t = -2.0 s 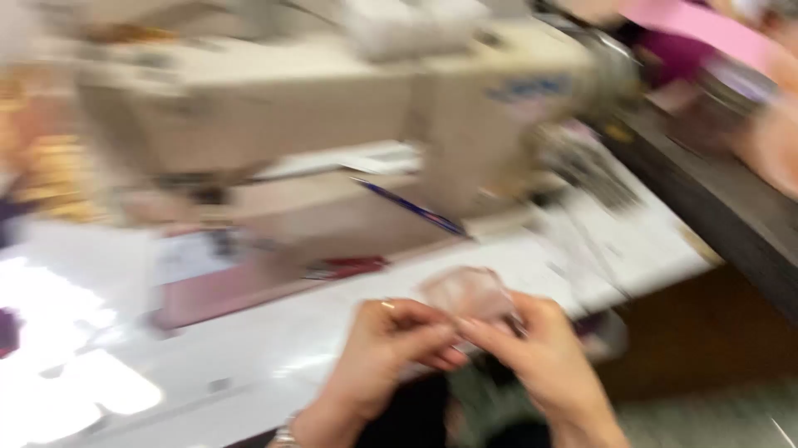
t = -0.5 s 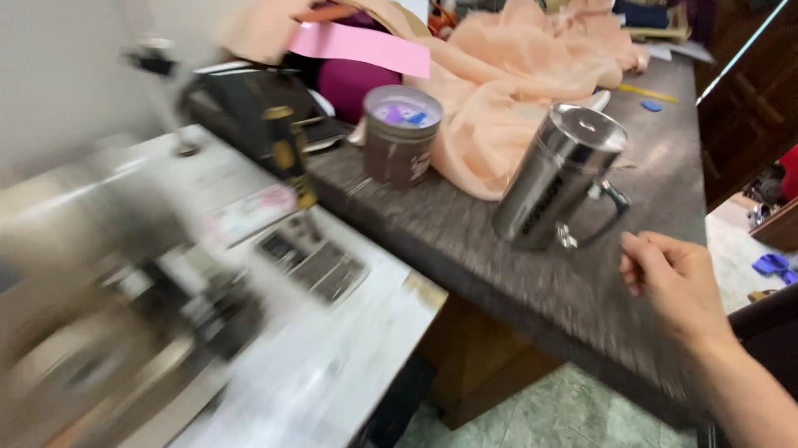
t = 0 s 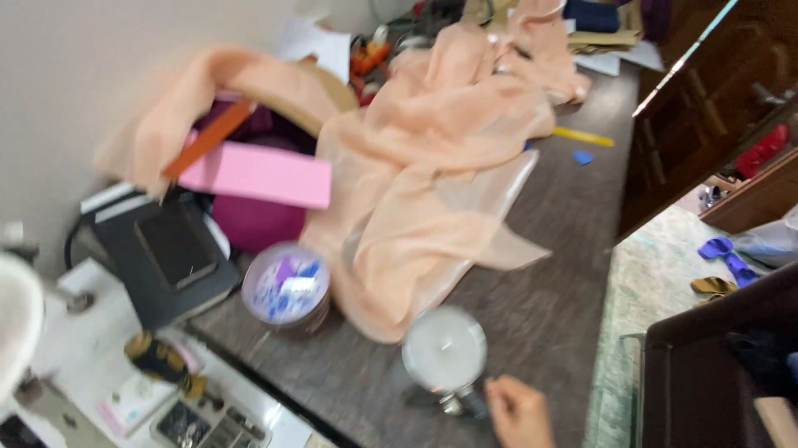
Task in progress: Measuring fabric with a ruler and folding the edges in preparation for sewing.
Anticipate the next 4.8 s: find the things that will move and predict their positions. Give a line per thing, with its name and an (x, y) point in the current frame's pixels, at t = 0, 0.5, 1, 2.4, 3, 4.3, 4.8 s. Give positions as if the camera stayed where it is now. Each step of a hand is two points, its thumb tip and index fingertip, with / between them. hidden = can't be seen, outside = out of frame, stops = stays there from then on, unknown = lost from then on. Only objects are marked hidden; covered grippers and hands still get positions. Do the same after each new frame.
small sheer peach fabric scrap: hidden (571, 340) (541, 270) (599, 85) (618, 91) (639, 87) (637, 88)
yellow ruler: (582, 136) (582, 136) (582, 136) hidden (649, 21) (639, 16) (631, 20)
right hand: (489, 388)/(495, 407) (543, 406)/(511, 384) (606, 166)/(613, 179) unknown

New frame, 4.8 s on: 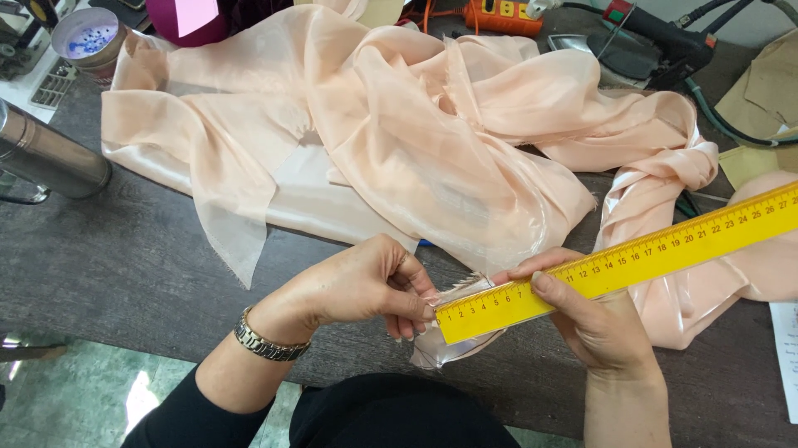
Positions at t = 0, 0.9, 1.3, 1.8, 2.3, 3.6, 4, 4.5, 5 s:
small sheer peach fabric scrap: (454, 321) (452, 318) (447, 317) (439, 315) (434, 312) stops
left hand: (433, 317)/(439, 315) (429, 317)/(435, 320) (423, 314)/(427, 319) (413, 312)/(417, 317) stops
right hand: (535, 280)/(521, 275) (530, 283)/(517, 278) (521, 283)/(509, 280) (511, 284)/(499, 279) (508, 282)/(497, 278) (505, 281)/(495, 278) stops

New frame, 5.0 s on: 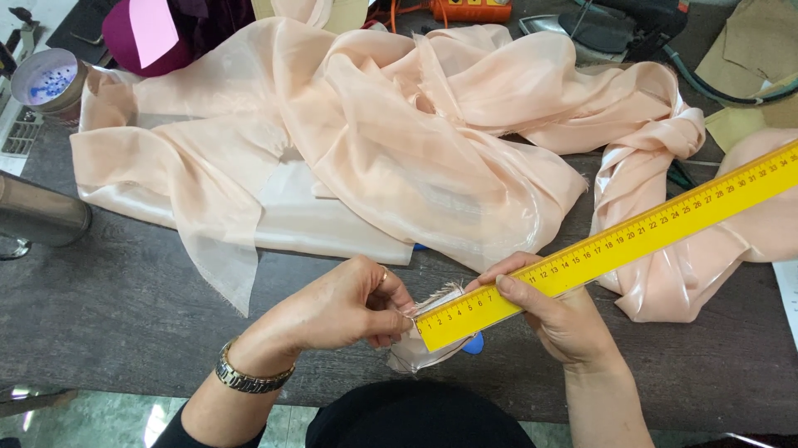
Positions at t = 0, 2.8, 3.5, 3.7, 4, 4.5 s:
small sheer peach fabric scrap: (430, 327) (770, 237) (751, 291) stops
yellow ruler: (623, 240) outside stops
blue seam ripper: (419, 248) (419, 248) (419, 248) (430, 245) (432, 247) (762, 256)
large sheer peach fabric: (327, 149) (327, 149) (325, 154) (321, 150) (381, 152) (381, 152)
left hand: (410, 325)/(413, 332) (344, 311)/(346, 318) (375, 275)/(361, 238) (385, 275)/(372, 232) (382, 285)/(376, 250) (365, 282)/(357, 257)
right hand: (499, 283)/(487, 281) (777, 219)/(738, 216) (463, 258)/(454, 236) (454, 259)/(440, 241) (446, 264)/(437, 251) (708, 278)/(704, 268)

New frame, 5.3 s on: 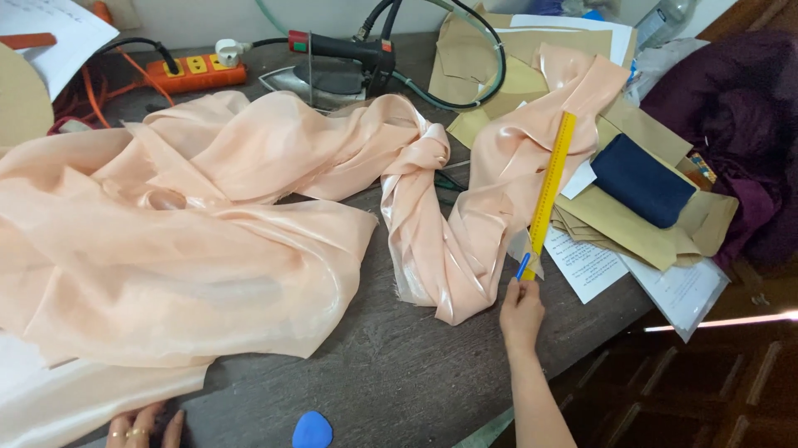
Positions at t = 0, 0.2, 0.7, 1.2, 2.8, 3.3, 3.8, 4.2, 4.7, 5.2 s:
blue seam ripper: (524, 266) (511, 270) (511, 269) (535, 268) outside hidden hidden hidden hidden hidden
large sheer peach fabric: (156, 255) (156, 255) (156, 255) (156, 255) (156, 255) (156, 255) (156, 255) (60, 288) (117, 310) (116, 311)
left hand: (179, 411)/(166, 400) (163, 395)/(171, 401) (167, 403)/(163, 382) (186, 403)/(177, 394) outside unknown
right hand: (513, 281)/(513, 288) (505, 285)/(507, 295) (507, 284)/(511, 297) (535, 286)/(537, 288) outside outside (114, 407)/(114, 390) (306, 229)/(302, 222) (230, 343)/(214, 311) (192, 369)/(165, 338)

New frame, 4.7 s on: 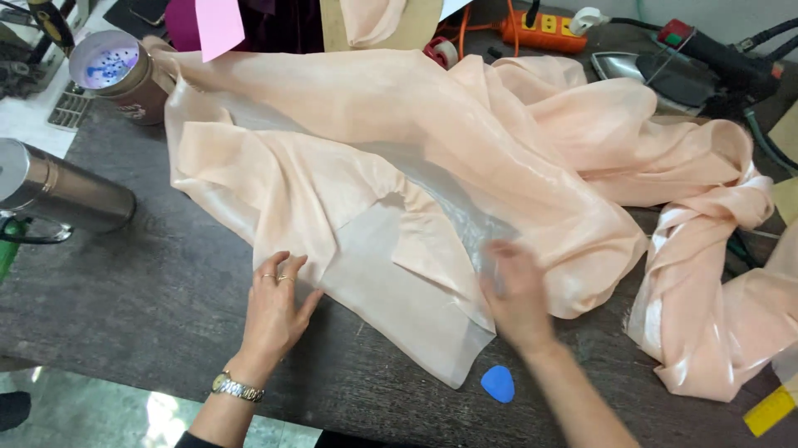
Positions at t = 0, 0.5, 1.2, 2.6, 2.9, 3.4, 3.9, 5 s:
large sheer peach fabric: (387, 193) (380, 192) (381, 191) (378, 208) stops
left hand: (319, 295)/(303, 258) (332, 270)/(301, 215) (370, 225)/(372, 171) (422, 280)/(432, 267) (426, 261)/(417, 275) (420, 261)/(417, 269) (417, 247)/(416, 262) (398, 280)/(396, 284)
right hand: (485, 273)/(491, 242) (435, 272)/(435, 238) (475, 265)/(468, 263) (470, 274)/(453, 267) (454, 288)/(441, 249) (406, 294)/(409, 280) (406, 286)/(407, 278) (426, 279)/(422, 280)

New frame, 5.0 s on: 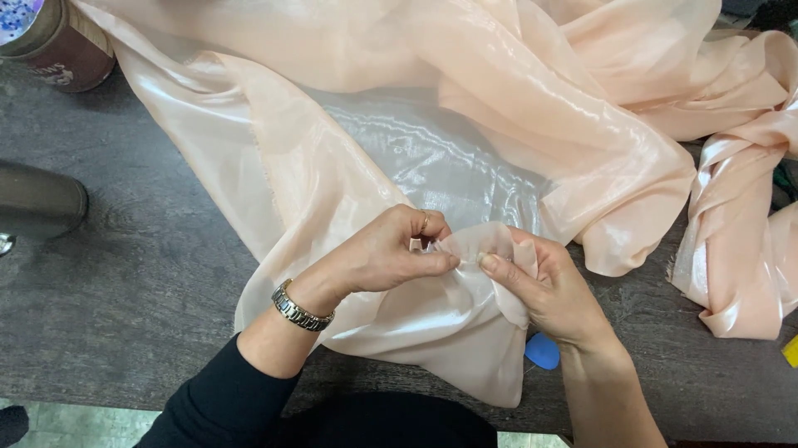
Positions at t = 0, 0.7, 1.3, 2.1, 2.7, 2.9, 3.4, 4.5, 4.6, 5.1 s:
left hand: (451, 265)/(447, 268) (465, 265)/(459, 267) (439, 263)/(442, 264) (478, 275)/(473, 269) (455, 262)/(445, 266) (477, 286)/(460, 279) (464, 277)/(452, 282) (422, 272)/(406, 271) (424, 275)/(407, 273) (433, 276)/(421, 273)
right hand: (482, 259)/(477, 260) (483, 259)/(476, 259) (496, 257)/(490, 254) (490, 268)/(494, 280) (504, 273)/(499, 266) (496, 272)/(489, 267) (480, 278)/(476, 277) (501, 265)/(508, 194) (482, 276)/(471, 196) (464, 276)/(457, 276)

